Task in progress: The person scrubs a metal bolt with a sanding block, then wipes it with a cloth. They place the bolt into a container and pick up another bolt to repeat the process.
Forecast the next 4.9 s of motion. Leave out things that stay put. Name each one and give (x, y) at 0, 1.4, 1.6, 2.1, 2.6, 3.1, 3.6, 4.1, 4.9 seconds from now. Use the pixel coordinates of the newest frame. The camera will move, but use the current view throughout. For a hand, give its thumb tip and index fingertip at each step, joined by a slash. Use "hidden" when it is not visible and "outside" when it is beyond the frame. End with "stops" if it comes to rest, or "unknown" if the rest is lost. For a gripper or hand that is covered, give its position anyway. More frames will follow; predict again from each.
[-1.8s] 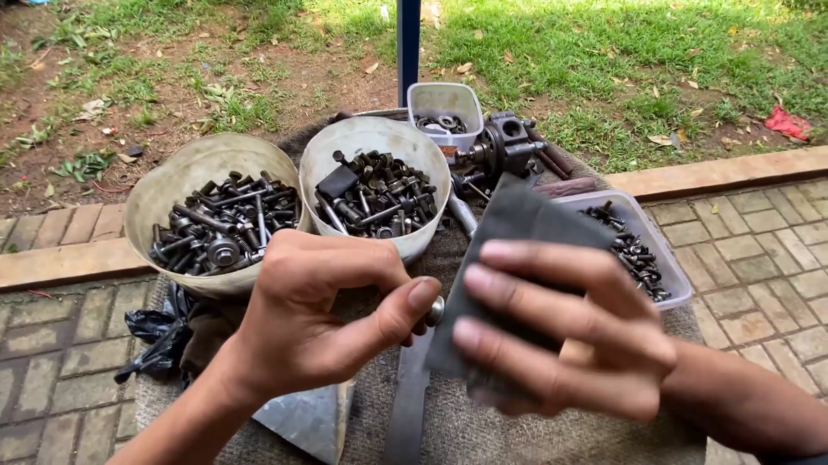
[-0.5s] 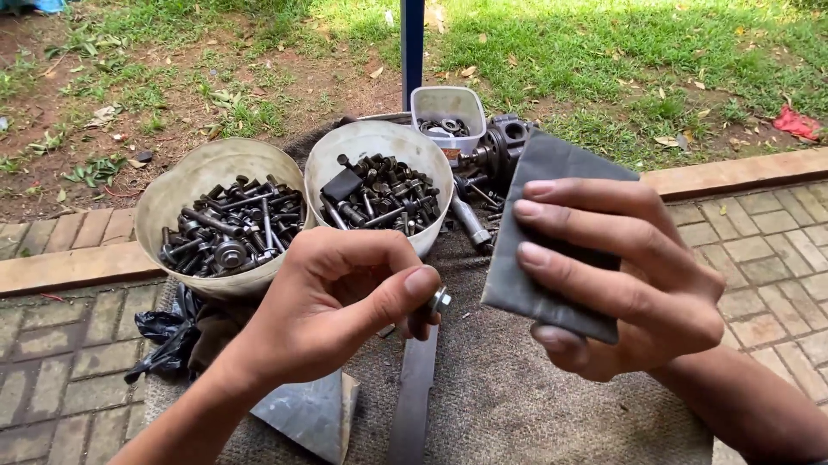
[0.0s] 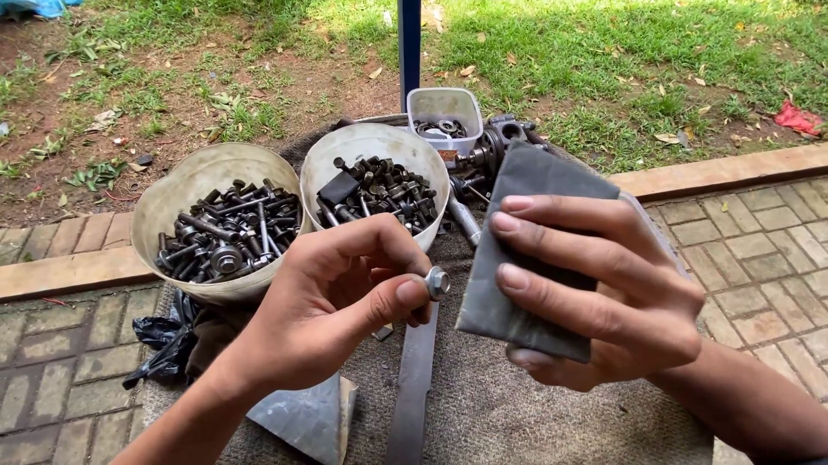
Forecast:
silver flange-head bolt: (435, 283) (438, 309) (441, 335) (440, 350) (443, 353) (442, 351) (440, 351) (442, 357) (444, 358)
dark grey sanding block: (541, 252) (533, 290) (529, 307) (519, 331) (520, 347) (520, 349) (518, 341) (524, 347) (528, 322)
left hand: (422, 287)/(424, 289) (424, 309)/(412, 357) (432, 335)/(398, 369) (435, 348)/(380, 366) (436, 351)/(379, 365) (436, 348)/(380, 362) (434, 348)/(377, 361) (438, 356)/(379, 365) (441, 356)/(385, 364)
right hand: (519, 359)/(507, 275) (530, 402)/(490, 322) (539, 422)/(495, 349) (513, 443)/(481, 379) (528, 415)/(477, 386) (518, 407)/(478, 385) (509, 443)/(477, 388) (521, 409)/(479, 389) (516, 431)/(482, 366)

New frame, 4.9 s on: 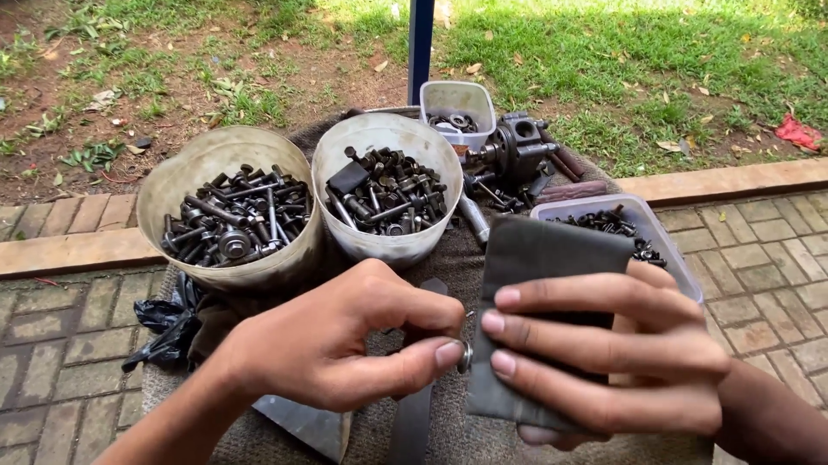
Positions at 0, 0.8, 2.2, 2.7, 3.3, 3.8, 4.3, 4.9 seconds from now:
silver flange-head bolt: (463, 357) (461, 320) (452, 292) (456, 287) stops
dark grey sanding block: (549, 323) (534, 274) (533, 281) (542, 274) (524, 310) (539, 279) (553, 257) (536, 300)
left hand: (460, 354)/(401, 360) (451, 319)/(452, 343) (461, 300)/(464, 297) (461, 299)/(455, 294) (457, 296)/(445, 300) (460, 300)/(455, 289) (455, 299)/(461, 282) (450, 296)/(460, 296)
right hand: (535, 434)/(500, 366) (514, 387)/(502, 326) (497, 388)/(487, 334) (502, 365)/(488, 322) (502, 418)/(468, 379) (509, 380)/(482, 338) (509, 359)/(496, 305) (516, 412)/(479, 368)

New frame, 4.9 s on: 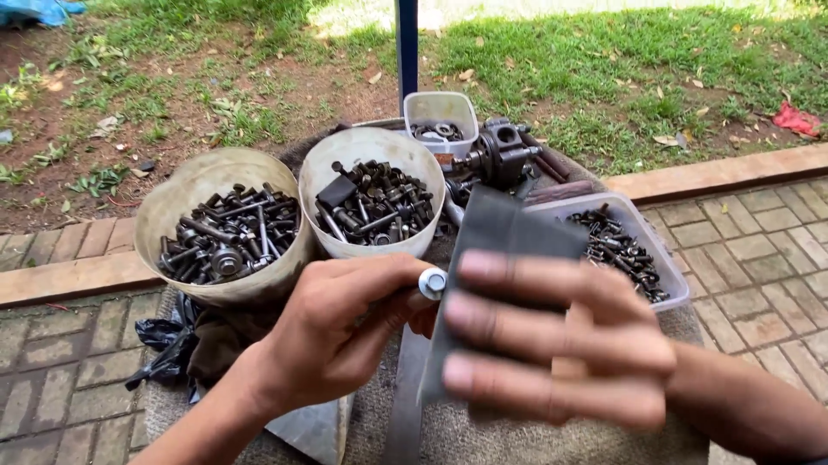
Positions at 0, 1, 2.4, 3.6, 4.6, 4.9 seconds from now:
silver flange-head bolt: (432, 284) (429, 332) (427, 273) (430, 280) hidden hidden
dark grey sanding block: (502, 297) (510, 311) (498, 266) (485, 302) (468, 320) (468, 328)
left hand: (423, 297)/(435, 297) (420, 323)/(431, 351) (428, 281)/(404, 288) (430, 300)/(424, 294) (437, 301)/(452, 294) (436, 297)/(448, 298)
right hand: (486, 404)/(451, 363) (500, 400)/(463, 381) (475, 366)/(457, 305) (473, 387)/(437, 371) (490, 411)/(431, 376) (464, 415)/(427, 399)

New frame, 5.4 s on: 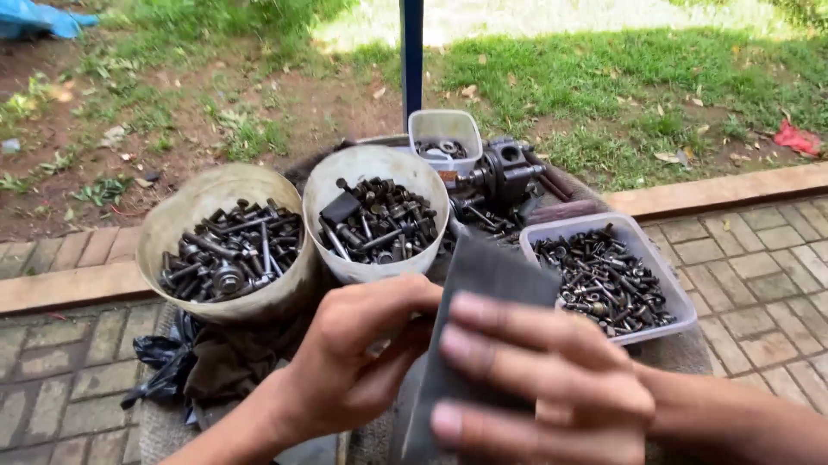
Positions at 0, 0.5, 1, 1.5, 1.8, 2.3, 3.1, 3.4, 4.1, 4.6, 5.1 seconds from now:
silver flange-head bolt: hidden hidden hidden hidden hidden hidden (434, 308) (435, 311) (432, 313) (395, 272) (343, 232)
dark grey sanding block: (481, 346) (460, 333) (473, 308) (484, 291) (496, 292) hidden (493, 294) (487, 307) (541, 286) (440, 347) (418, 351)
left hand: (437, 322)/(457, 317) (435, 324)/(457, 321) (440, 324)/(461, 320) (436, 319)/(452, 316) (431, 308)/(450, 308) (437, 323)/(457, 304) (426, 310)/(445, 319) (427, 311)/(445, 320) (420, 305)/(442, 320) (379, 259)/(408, 262) (333, 233)/(351, 217)
right hand: (504, 450)/(449, 412) (472, 413)/(454, 384) (462, 381)/(462, 354) (482, 363)/(449, 330) (461, 353)/(443, 323) (483, 376)/(442, 347) (468, 355)/(456, 327) (477, 393)/(453, 363) (491, 306)/(464, 244) (429, 366)/(423, 320) (379, 375)/(420, 375)

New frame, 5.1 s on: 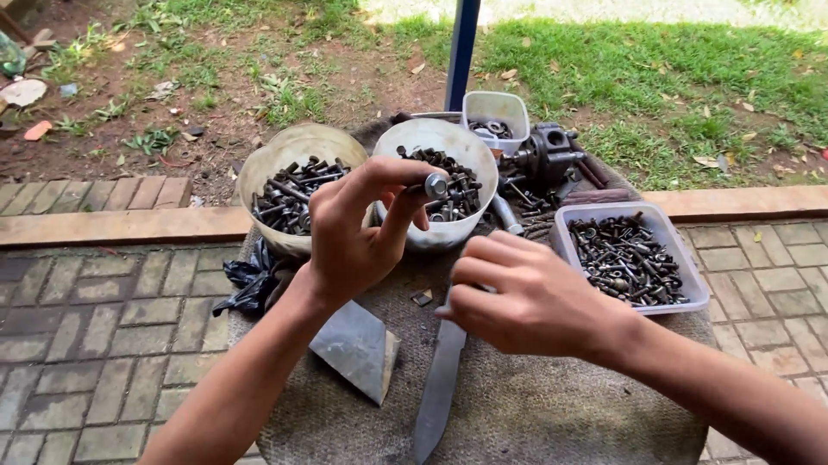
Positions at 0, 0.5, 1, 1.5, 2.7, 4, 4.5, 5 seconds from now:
silver flange-head bolt: (433, 186) (423, 175) (403, 158) (407, 148) (398, 171) (502, 154) (497, 234) (496, 233)
dark brown cloth: (292, 282) (303, 287) (313, 292) (324, 296) (344, 317) (458, 282) (503, 242) (500, 236)
left hand: (425, 186)/(441, 175) (416, 176)/(427, 167) (398, 159)/(402, 153) (404, 153)/(409, 147) (374, 177)/(384, 178) (494, 175)/(499, 175) (478, 231)/(480, 235) (472, 218)/(474, 221)
right hand: (439, 304)/(470, 309) (346, 275)/(356, 292) (389, 271)/(382, 265) (346, 272)/(351, 281) (374, 298)/(362, 287) (473, 228)/(488, 237) (514, 180)/(504, 203) (501, 230)/(501, 193)

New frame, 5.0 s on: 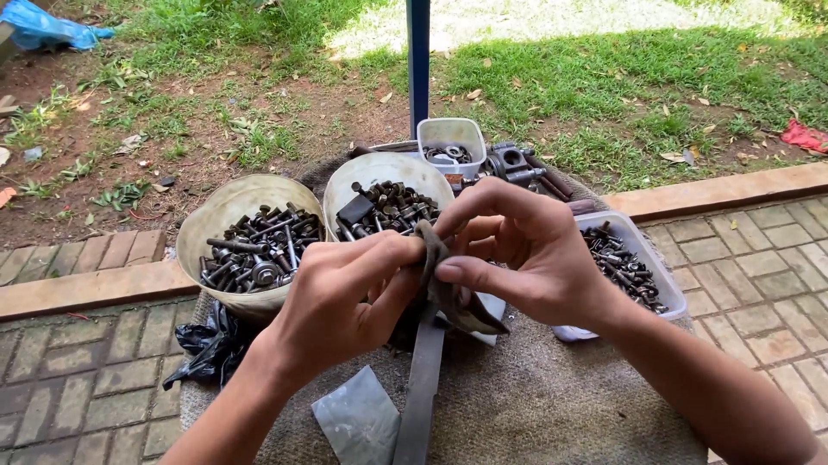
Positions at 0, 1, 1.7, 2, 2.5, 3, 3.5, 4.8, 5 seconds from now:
silver flange-head bolt: (441, 279) (439, 278) (431, 262) (423, 247) (432, 262) (430, 258) (433, 263) (433, 307) (437, 289)
dark brown cloth: (442, 284) (462, 297) (455, 293) (442, 282) (444, 285) (452, 283) (448, 294) (450, 287) (475, 283)
left hand: (415, 265)/(418, 267) (422, 274)/(438, 270) (410, 262)/(432, 256) (412, 255)/(422, 242) (418, 272)/(429, 257) (423, 273)/(426, 263) (429, 283)/(430, 269) (412, 303)/(424, 334) (422, 294)/(440, 298)
right hand: (446, 275)/(442, 235) (452, 245)/(457, 240) (458, 268)/(454, 251) (448, 257)/(446, 241) (454, 270)/(454, 259) (463, 266)/(461, 256) (457, 288)/(440, 277) (451, 288)/(446, 278) (482, 251)/(477, 233)

